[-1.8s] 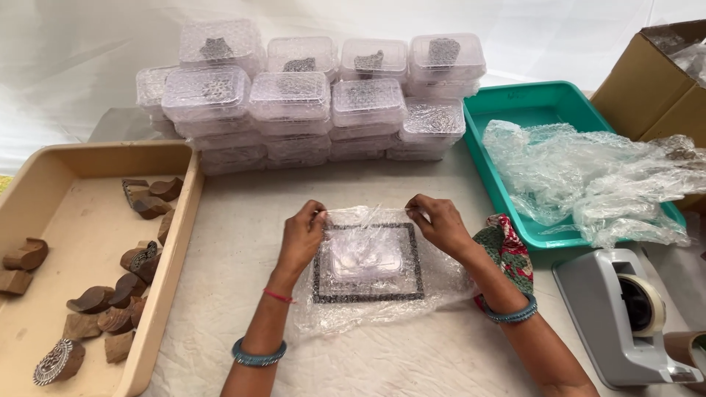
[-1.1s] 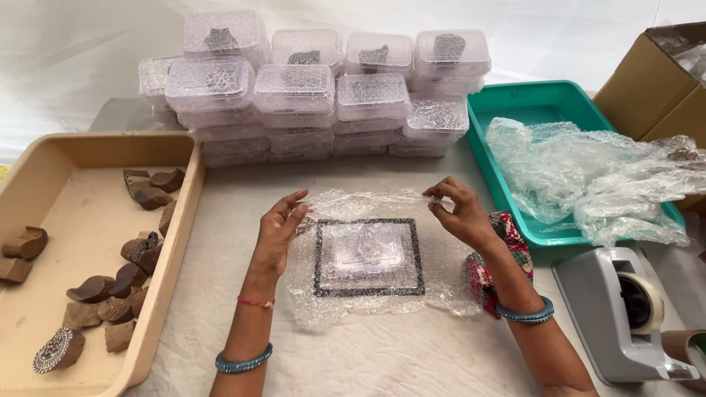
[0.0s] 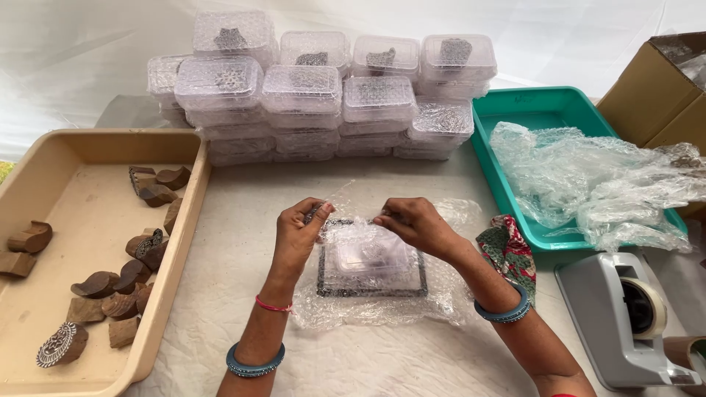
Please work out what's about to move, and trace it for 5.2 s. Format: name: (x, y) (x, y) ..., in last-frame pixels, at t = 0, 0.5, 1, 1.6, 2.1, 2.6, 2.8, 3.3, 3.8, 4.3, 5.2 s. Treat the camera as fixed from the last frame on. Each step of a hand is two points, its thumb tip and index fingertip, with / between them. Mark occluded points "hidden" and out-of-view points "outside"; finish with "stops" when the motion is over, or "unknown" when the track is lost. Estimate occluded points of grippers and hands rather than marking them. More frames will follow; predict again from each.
bubble wrap sheet: (381, 262) (366, 260) (366, 206) (375, 232) (352, 289) (356, 278) (374, 251) (382, 265) (374, 274) (380, 278) (368, 264)
left hand: (333, 208)/(337, 213) (274, 194)/(281, 192) (254, 151)/(261, 158) (268, 234)/(270, 229) (237, 242)/(233, 235) (257, 241)/(256, 225) (284, 193)/(281, 173) (339, 279)/(325, 290) (296, 273)/(288, 261) (389, 279)/(364, 214) (361, 287)/(360, 218)
right hand: (376, 223)/(387, 222) (421, 222)/(419, 204) (470, 161)/(473, 167) (502, 285)/(484, 267) (410, 236)/(411, 229) (403, 222)/(399, 209) (430, 222)/(428, 210) (442, 229)/(443, 217) (434, 283)/(431, 260) (373, 245)/(371, 214) (382, 283)/(389, 214)

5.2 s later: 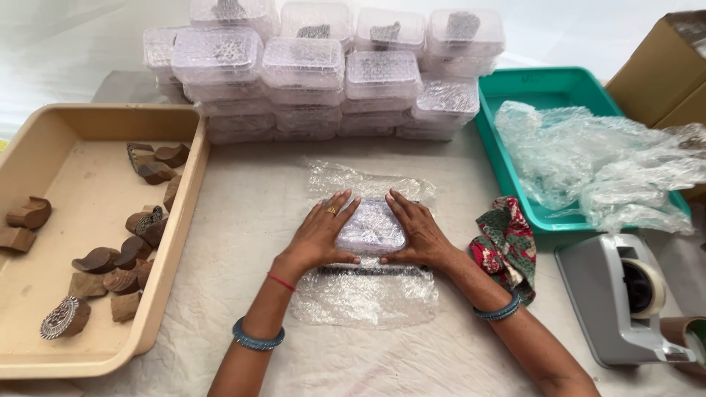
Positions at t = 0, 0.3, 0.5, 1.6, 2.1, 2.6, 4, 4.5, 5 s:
bubble wrap sheet: (367, 246) (370, 245) (370, 248) (371, 238) (370, 250) (365, 252) (361, 258) (365, 262) (370, 264)
left hand: (360, 268)/(360, 199) (358, 260)/(353, 201) (360, 254)/(349, 198) (321, 267)/(302, 229) (350, 248)/(323, 196) (355, 231)/(346, 194) (323, 206)/(343, 193) (318, 225)/(328, 223) (361, 259)/(363, 219)
right hand: (381, 265)/(389, 196) (389, 261)/(399, 197) (390, 261)/(399, 200) (397, 253)/(389, 221) (427, 233)/(424, 226) (408, 228)/(415, 210) (415, 213)/(411, 202) (420, 246)/(408, 229) (421, 245)/(406, 228)

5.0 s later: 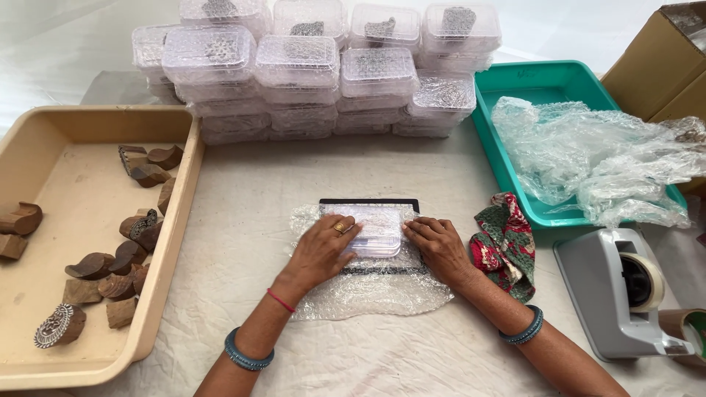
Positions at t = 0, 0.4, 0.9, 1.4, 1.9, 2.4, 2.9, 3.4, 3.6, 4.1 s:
bubble wrap sheet: (368, 262) (371, 259) (369, 254) (369, 258) (361, 241) (372, 237) (367, 238) (361, 239) (361, 240) (371, 240)
left hand: (359, 258)/(360, 218) (356, 254)/(359, 228) (359, 250)/(361, 223) (364, 237)/(358, 230) (350, 226)/(342, 242) (343, 218)/(346, 236) (324, 205)/(349, 223) (310, 199)/(344, 198) (314, 200)/(344, 199) (351, 260)/(353, 232)
right hand: (419, 243)/(404, 226) (394, 251)/(383, 216) (395, 316)/(388, 302) (381, 315)/(381, 308) (383, 224)/(385, 222) (379, 257)/(378, 245) (367, 247)/(368, 228) (371, 252)/(374, 247) (367, 258)/(369, 245) (365, 241)/(382, 250)

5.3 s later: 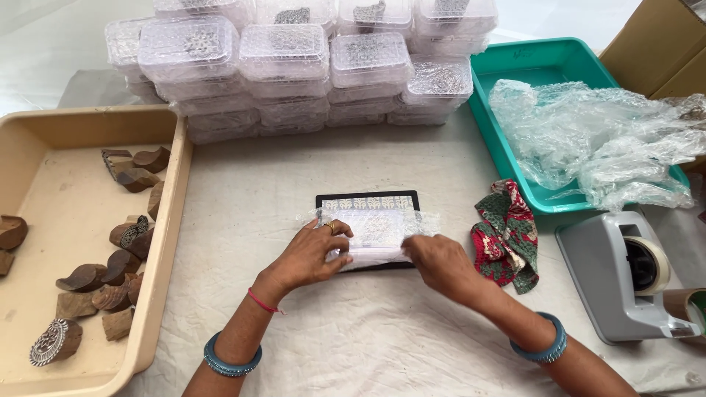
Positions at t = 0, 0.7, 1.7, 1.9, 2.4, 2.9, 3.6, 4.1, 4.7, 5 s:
bubble wrap sheet: (373, 236) (367, 244) (368, 257) (368, 258) (367, 239) (366, 240) (367, 239) stops
left hand: (350, 262)/(342, 259) (355, 279)/(341, 267) (353, 287)/(341, 274) (353, 287)/(342, 274) (350, 273)/(344, 265) (343, 253)/(349, 244) (350, 261)/(352, 255) (350, 252)/(342, 251) (345, 245)/(327, 254) (345, 245)/(330, 251)
right hand: (410, 252)/(409, 248) (396, 294)/(394, 276) (378, 304)/(380, 288) (378, 303)/(383, 297) (386, 261)/(389, 256) (389, 250)/(399, 243) (398, 249)/(401, 244) (392, 240)/(399, 234) (391, 235)/(408, 225) (395, 218)/(414, 215)

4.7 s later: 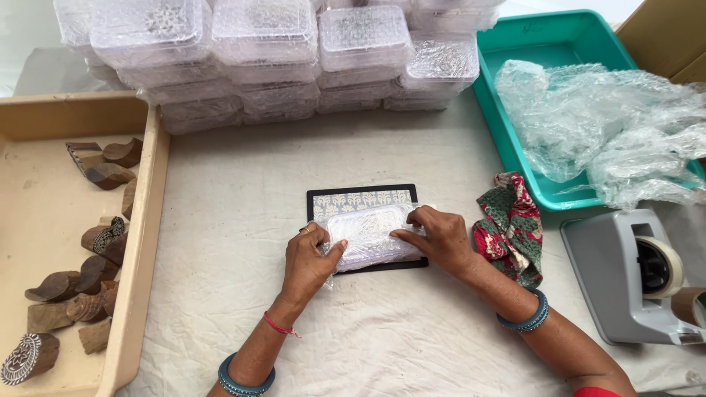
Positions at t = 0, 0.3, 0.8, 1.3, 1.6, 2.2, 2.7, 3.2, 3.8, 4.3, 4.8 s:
left hand: (345, 244)/(325, 254) (344, 244)/(329, 250) (346, 243)/(330, 250) (238, 251)/(235, 258) (369, 268)/(359, 231) (338, 244)/(336, 207) (354, 260)/(365, 230) (365, 258)/(361, 232) (356, 258)/(356, 232) (348, 247)/(351, 232) (342, 247)/(344, 231)
right hand: (394, 233)/(413, 223) (398, 214)/(418, 210) (368, 241)/(366, 201) (356, 221)/(358, 206) (357, 219)/(356, 204) (367, 205)/(365, 199) (383, 189)/(371, 188) (389, 276)/(378, 238) (471, 270)/(468, 253) (705, 322)/(690, 315) outside/(699, 320)

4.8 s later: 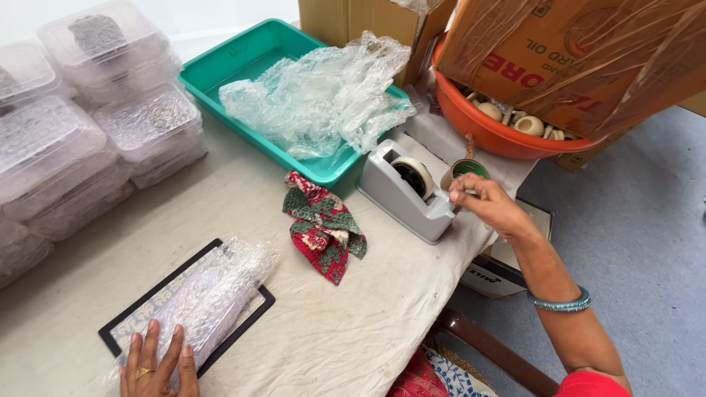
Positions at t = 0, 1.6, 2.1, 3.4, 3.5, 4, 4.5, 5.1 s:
bubble wrap sheet: (203, 307) hidden (189, 325) (195, 335) (195, 335) (194, 336) (193, 334) (182, 354)
clear plastic box with a wooden block inside: (199, 310) hidden (189, 325) (193, 337) (193, 337) (192, 338) (193, 334) (183, 351)
strip of clear tape: (445, 194) (463, 192) (225, 298) (201, 311) (200, 312) (203, 314) hidden hidden
right hand: (452, 196)/(449, 200) (468, 203)/(472, 201) (226, 291)/(233, 290) (202, 318)/(200, 300) (203, 318)/(202, 300) (205, 321)/(205, 304) (231, 314)/(240, 302) (196, 328)/(181, 311)

